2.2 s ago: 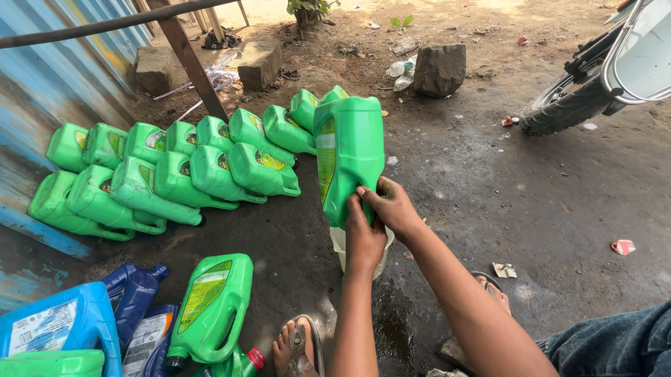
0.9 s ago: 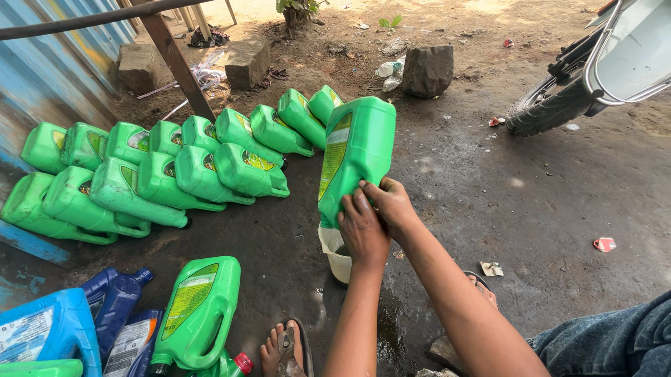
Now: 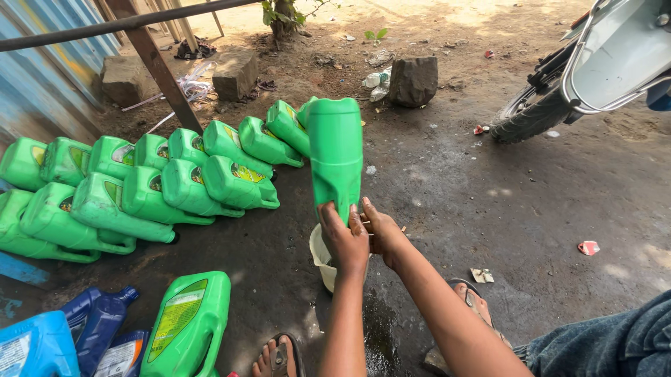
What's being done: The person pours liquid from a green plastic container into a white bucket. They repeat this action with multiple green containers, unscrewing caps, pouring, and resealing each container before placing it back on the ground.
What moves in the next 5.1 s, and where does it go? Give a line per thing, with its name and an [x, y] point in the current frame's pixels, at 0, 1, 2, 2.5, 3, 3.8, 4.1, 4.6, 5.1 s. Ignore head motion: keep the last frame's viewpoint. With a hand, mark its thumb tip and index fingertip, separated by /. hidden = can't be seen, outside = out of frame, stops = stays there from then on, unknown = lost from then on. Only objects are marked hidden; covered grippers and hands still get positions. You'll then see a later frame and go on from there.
green plastic oil jug: [337, 159] [346, 171] [347, 177] [360, 180] [360, 195] [369, 175] [388, 176] [365, 177] [356, 177]
black screw cap: hidden [346, 198] [346, 206] [350, 219] [279, 223] [304, 235] stops
left hand: [354, 207]/[338, 201] [345, 214]/[342, 200] [355, 208]/[352, 203] [359, 223]/[356, 216] [289, 226]/[287, 230] [311, 229]/[305, 233] [305, 227]/[297, 230] stops
right hand: [366, 203]/[352, 223] [338, 211]/[348, 187] [357, 192]/[347, 197] [357, 192]/[353, 199] [364, 202]/[367, 200] [403, 196]/[392, 218] [420, 199]/[404, 219] [393, 199]/[394, 213] [385, 200]/[388, 207]

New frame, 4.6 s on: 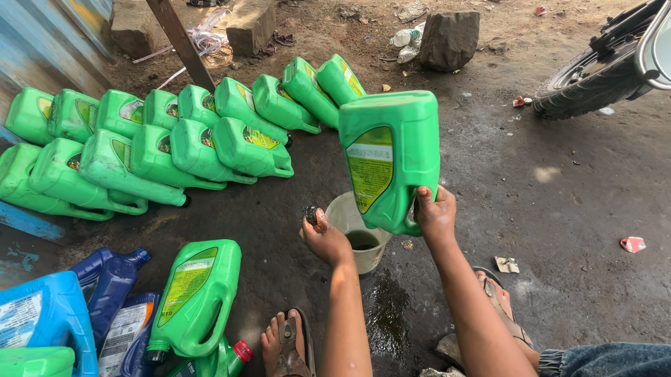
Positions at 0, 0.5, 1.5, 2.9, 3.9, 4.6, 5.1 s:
green plastic oil jug: [391, 159] [381, 159] [459, 140] [439, 154] [422, 164] [444, 159] [439, 153]
right hand: [423, 188]/[421, 201] [413, 188]/[415, 195] [495, 184]/[471, 201] [478, 183]/[453, 204] [452, 182]/[443, 203] [481, 190]/[457, 212] [474, 189]/[452, 210]

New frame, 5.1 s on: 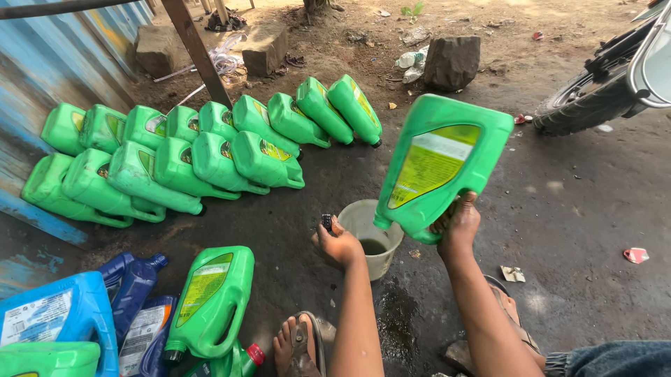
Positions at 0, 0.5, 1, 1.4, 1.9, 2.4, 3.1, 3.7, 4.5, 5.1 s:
green plastic oil jug: [441, 165] [417, 174] [414, 181] [427, 175] [417, 167] [424, 178] [432, 171] [427, 172] [439, 170] [449, 163]
black screw cap: [327, 222] [330, 223] [334, 228] [334, 223] [333, 224] [333, 223] [347, 212] [344, 213] [337, 216] [338, 217]
left hand: [335, 220]/[328, 223] [339, 219]/[330, 226] [342, 221]/[332, 227] [341, 222]/[335, 226] [342, 222]/[335, 227] [341, 221]/[333, 225] [353, 217]/[342, 215] [351, 214]/[344, 219] stops
right hand: [475, 198]/[454, 218] [447, 197]/[441, 214] [446, 201]/[440, 215] [457, 201]/[451, 218] [447, 202]/[444, 212] [449, 205]/[446, 217] [465, 201]/[448, 215] [462, 200]/[444, 214] [475, 197]/[456, 215] [478, 201]/[455, 214]

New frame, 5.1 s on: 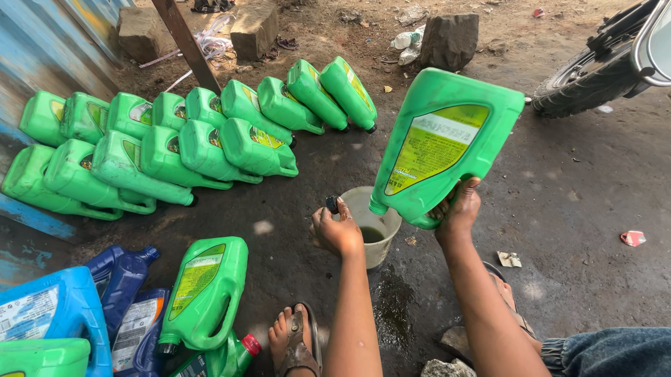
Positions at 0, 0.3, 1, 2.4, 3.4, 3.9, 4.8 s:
green plastic oil jug: [446, 147] [442, 166] [435, 163] [431, 147] [408, 137] [396, 155] [412, 134]
left hand: [342, 202]/[338, 210] [341, 202]/[337, 211] [341, 197]/[333, 204] [329, 204]/[324, 211] stops
right hand: [476, 185]/[452, 199] [473, 193]/[454, 207] [465, 189]/[449, 205] [450, 183]/[443, 193] [444, 174]/[437, 187] [423, 181]/[423, 190] [447, 180]/[444, 190]

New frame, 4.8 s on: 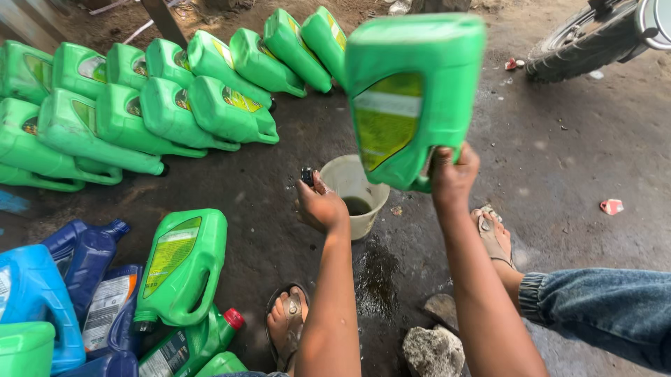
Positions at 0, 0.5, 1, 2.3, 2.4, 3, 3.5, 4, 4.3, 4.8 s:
green plastic oil jug: [409, 99] [424, 106] [486, 83] [447, 101] [496, 62] [456, 109] [420, 138] [438, 134] [446, 105] [467, 107]
black screw cap: [307, 176] [308, 180] [310, 180] [311, 181] [311, 182] [312, 182] [313, 183] [310, 176] [316, 158] [357, 143]
left hand: [318, 175]/[315, 183] [317, 175]/[315, 184] [319, 176]/[316, 185] [318, 179]/[309, 186] [319, 180]/[311, 187] [321, 180]/[316, 188] [321, 178]/[312, 185] [319, 171]/[314, 171] [322, 157]/[318, 141] [359, 148]/[360, 130]
right hand: [446, 152]/[441, 162] [455, 153]/[440, 167] [503, 146]/[474, 155] [470, 144]/[459, 160] [500, 141]/[481, 152] [467, 157]/[457, 165] [436, 168]/[433, 175] [456, 164]/[447, 179] [472, 135]/[454, 158] [488, 139]/[457, 148]

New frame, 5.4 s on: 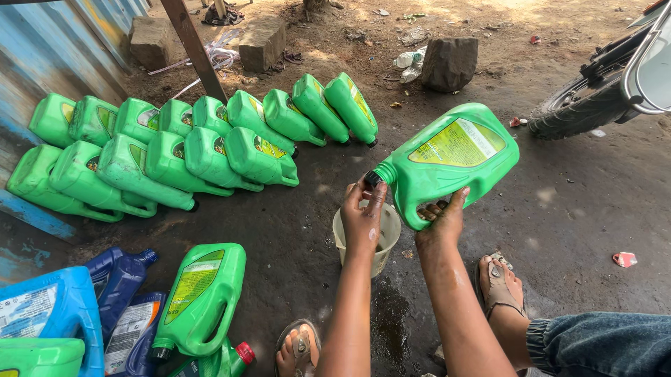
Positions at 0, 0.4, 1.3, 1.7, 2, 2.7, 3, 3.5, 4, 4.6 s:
green plastic oil jug: [451, 160] [447, 155] [454, 152] [460, 142] [456, 142] [447, 150] [457, 144] [448, 149] [442, 154] [436, 161]
left hand: [386, 186]/[377, 176] [373, 194]/[375, 165] [367, 179]/[379, 194] [345, 181]/[369, 186] [383, 186]/[371, 181] [383, 184]/[365, 177] [373, 180]/[354, 158] [382, 181]/[367, 174] [386, 187]/[363, 172] [372, 177]/[367, 202]
right hand: [471, 187]/[445, 197] [467, 183]/[444, 193] [473, 180]/[450, 198] [476, 176]/[451, 192] [474, 176]/[450, 193] [464, 180]/[437, 194] [476, 177]/[444, 192] [468, 179]/[441, 192] [464, 183]/[438, 191] [455, 186]/[432, 197]

